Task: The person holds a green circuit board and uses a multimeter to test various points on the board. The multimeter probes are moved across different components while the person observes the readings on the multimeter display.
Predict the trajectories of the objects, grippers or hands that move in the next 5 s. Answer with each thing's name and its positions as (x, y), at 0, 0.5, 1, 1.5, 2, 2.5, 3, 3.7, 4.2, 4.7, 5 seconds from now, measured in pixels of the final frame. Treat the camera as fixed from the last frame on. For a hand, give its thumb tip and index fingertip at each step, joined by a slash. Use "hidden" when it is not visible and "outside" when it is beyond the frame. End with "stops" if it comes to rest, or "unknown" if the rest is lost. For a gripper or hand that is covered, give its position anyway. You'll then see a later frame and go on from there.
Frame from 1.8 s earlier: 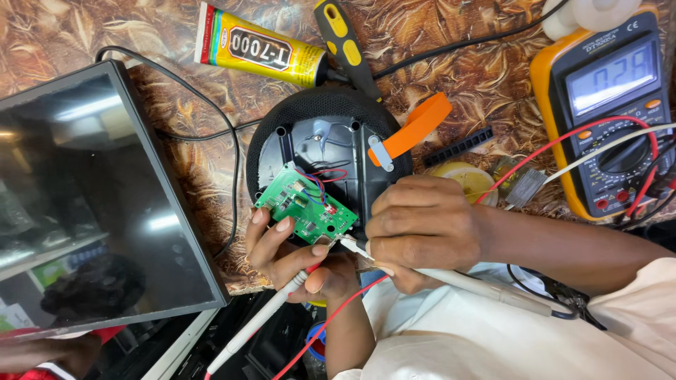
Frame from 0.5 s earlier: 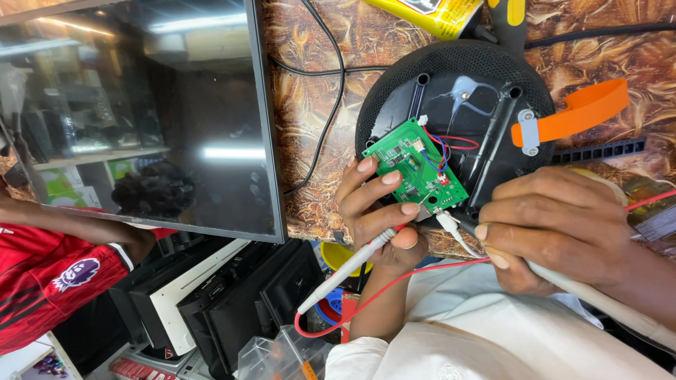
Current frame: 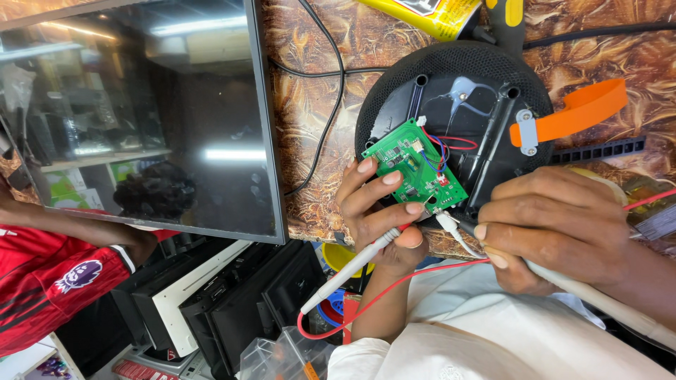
grey multimeter probe with red tip: (353, 266) (354, 268) (367, 270) (367, 268) (350, 269) (352, 269) (360, 269) (360, 268) (357, 270) (352, 270) (353, 274)
grey multimeter probe with black tip: (565, 283) (564, 285) (608, 303) (606, 298) (567, 283) (579, 288) (596, 294) (599, 293) (594, 294) (596, 298) (598, 303)
left hand: (409, 245)/(416, 209) (411, 244)/(416, 207) (421, 242)/(422, 210) (422, 241)/(421, 207) (408, 242)/(416, 207) (412, 240)/(417, 206) (418, 239)/(418, 205) (418, 237)/(416, 204) (419, 239)/(419, 204) (419, 245)/(417, 208) (414, 245)/(418, 210)
right hand: (493, 248)/(478, 232) (494, 248)/(481, 232) (515, 241)/(497, 233) (522, 243)/(494, 231) (492, 247)/(483, 230) (497, 243)/(482, 231) (507, 241)/(491, 229) (507, 235)/(492, 227) (510, 238)/(491, 229) (503, 251)/(488, 243) (512, 252)/(490, 239)

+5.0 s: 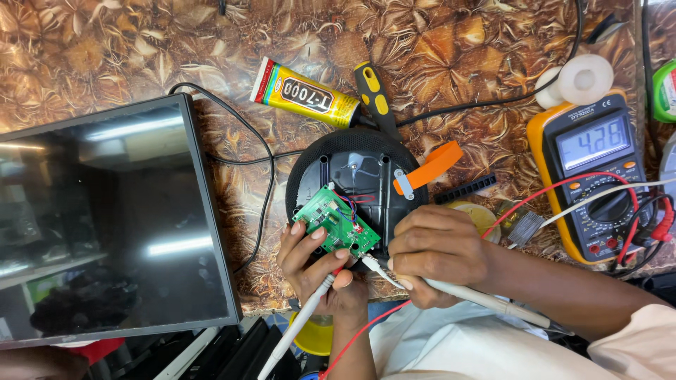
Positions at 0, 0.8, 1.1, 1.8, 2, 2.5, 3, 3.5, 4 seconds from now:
green circuit board: (336, 224) (336, 226) (334, 226) (336, 228) (336, 227) (341, 228) (344, 228) (343, 230) (319, 238)
grey multimeter probe with red tip: (299, 322) (297, 321) (296, 322) (288, 327) (292, 326) (305, 319) (301, 329) (298, 332) (277, 332)
grey multimeter probe with black tip: (465, 293) (463, 296) (463, 296) (466, 298) (468, 299) (470, 301) (475, 300) (476, 302) (449, 298)
left hand: (342, 284)/(346, 256) (340, 287)/(345, 257) (339, 288)/(344, 258) (338, 296)/(344, 263) (340, 294)/(345, 262) (345, 292)/(346, 262) (351, 292)/(347, 262) (349, 299)/(348, 261) (327, 308)/(334, 267)
right hand: (403, 270)/(393, 265) (399, 276)/(393, 269) (400, 277)/(393, 269) (399, 279)/(395, 269) (402, 279)/(394, 268) (407, 282)/(401, 272) (411, 279)/(404, 272) (414, 285)/(403, 280) (389, 281)/(383, 269)

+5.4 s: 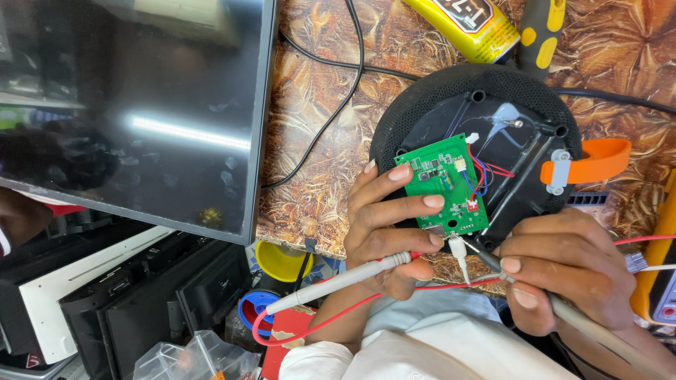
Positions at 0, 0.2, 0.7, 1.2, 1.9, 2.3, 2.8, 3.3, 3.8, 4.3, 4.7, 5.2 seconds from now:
green circuit board: (443, 187) (442, 187) (444, 187) (442, 189) (453, 190) (452, 191) (457, 189) (461, 185) (461, 185) (466, 186) (457, 186) (458, 186)
grey multimeter probe with red tip: (342, 281) (342, 280) (342, 279) (340, 280) (376, 275) (381, 274) (386, 273) (357, 279) (357, 279) (373, 278) (386, 272) (392, 270)
grey multimeter probe with black tip: (560, 306) (560, 307) (568, 305) (555, 306) (583, 323) (597, 326) (597, 324) (568, 307) (559, 309) (581, 327) (591, 327) (595, 326)
left hand: (414, 275)/(438, 241) (414, 272)/(437, 241) (414, 270)/(437, 242) (413, 271)/(436, 242) (439, 273)/(440, 245) (440, 272)/(441, 245) (445, 272)/(443, 245) (440, 268)/(448, 239) (437, 268)/(451, 239) (449, 269)/(452, 246) (443, 268)/(444, 243) (447, 268)/(444, 242)
right hand: (529, 279)/(513, 262) (528, 277)/(512, 262) (535, 279)/(520, 257) (518, 276)/(515, 253) (524, 272)/(522, 254) (535, 276)/(529, 255) (536, 273)/(530, 254) (523, 276)/(518, 257) (516, 273)/(505, 254) (525, 281)/(524, 260) (536, 277)/(528, 257) (537, 266)/(533, 257)

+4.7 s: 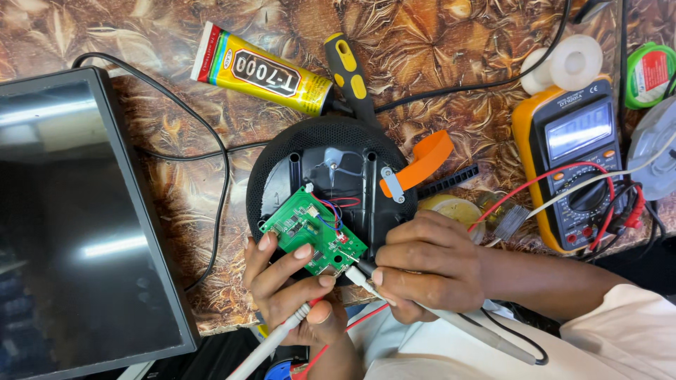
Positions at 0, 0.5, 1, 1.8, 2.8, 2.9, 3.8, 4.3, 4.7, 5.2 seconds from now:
grey multimeter probe with red tip: (274, 340) (276, 336) (277, 334) (276, 339) (246, 357) (246, 356) (275, 334) (279, 330) (280, 330) (263, 342)
grey multimeter probe with black tip: (444, 315) (444, 313) (445, 312) (447, 309) (425, 292) (426, 292) (419, 310) stops
left hand: (316, 315)/(331, 282) (317, 315)/(330, 281) (319, 314)/(328, 282) (321, 314)/(333, 282) (300, 317)/(323, 281) (301, 318)/(323, 279) (317, 315)/(330, 281) (320, 313)/(328, 279) stops
right hand: (391, 289)/(380, 273) (388, 278)/(382, 272) (389, 281)/(382, 272) (396, 290)/(383, 271) (392, 283)/(384, 264) (393, 283)/(383, 265) (380, 286)/(379, 278) (377, 282)/(382, 278) (381, 280)/(382, 276) (381, 286)/(379, 275)

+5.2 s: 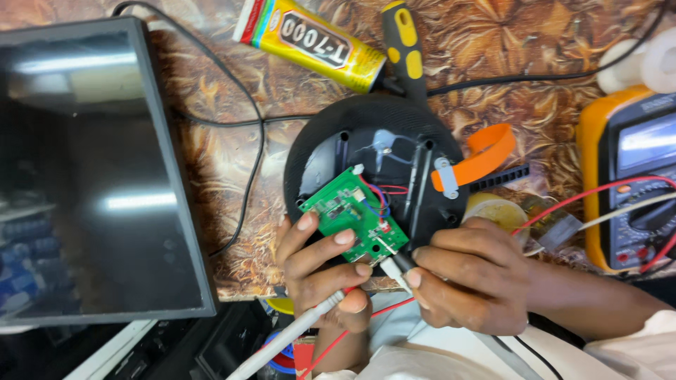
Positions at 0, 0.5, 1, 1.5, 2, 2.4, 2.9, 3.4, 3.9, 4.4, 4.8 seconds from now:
green circuit board: (354, 217) (349, 217) (349, 217) (350, 216) (349, 222) (343, 224) (335, 226) (339, 228) (342, 226) (345, 223) (348, 224)
grey multimeter probe with red tip: (292, 332) (278, 340) (277, 339) (278, 337) (272, 335) (270, 338) (261, 338) (264, 341) (271, 343) (275, 341) (279, 342)
grey multimeter probe with black tip: (467, 321) (454, 313) (455, 310) (455, 311) (474, 306) (469, 305) (463, 307) (463, 308) (466, 305) stops
left hand: (354, 307)/(366, 271) (341, 307)/(362, 269) (340, 308)/(360, 269) (342, 306)/(361, 270) (333, 315)/(354, 273) (334, 315)/(347, 272) (322, 316)/(339, 274) (326, 319)/(346, 278) (335, 317)/(351, 275) (339, 314)/(355, 274) (344, 315)/(358, 275)
right hand: (420, 289)/(421, 278) (422, 286)/(422, 272) (424, 287)/(423, 272) (428, 293)/(424, 272) (449, 297)/(438, 269) (460, 304)/(448, 284) (447, 303)/(438, 285) (448, 302)/(438, 284) (451, 304)/(437, 284) (447, 294)/(434, 266) (445, 294)/(432, 266)

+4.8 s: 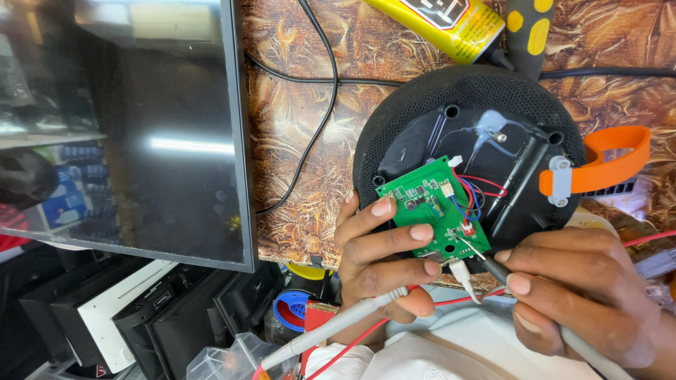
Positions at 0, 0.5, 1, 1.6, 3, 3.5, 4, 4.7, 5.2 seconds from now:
green circuit board: (433, 212) (435, 212) (442, 212) (441, 209) (440, 212) (441, 212) (448, 214) stops
grey multimeter probe with red tip: (338, 324) (341, 325) (372, 316) (369, 313) (381, 311) (390, 310) (385, 319) (361, 332) (363, 326)
grey multimeter probe with black tip: (560, 329) (560, 330) (573, 341) (574, 336) (574, 345) (595, 355) (616, 374) (596, 363) (591, 357)
left hand: (418, 312)/(433, 270) (419, 312)/(435, 271) (430, 312)/(441, 271) (430, 311)/(440, 269) (437, 308)/(439, 271) (440, 311)/(441, 270) (448, 314)/(444, 271) stops
right hand: (528, 311)/(517, 276) (531, 313)/(519, 275) (528, 317)/(524, 283) (529, 314)/(528, 281) (520, 312)/(518, 285) (531, 306)/(532, 287) (549, 315)/(538, 291) (529, 316)/(526, 288) (529, 314)/(522, 284)

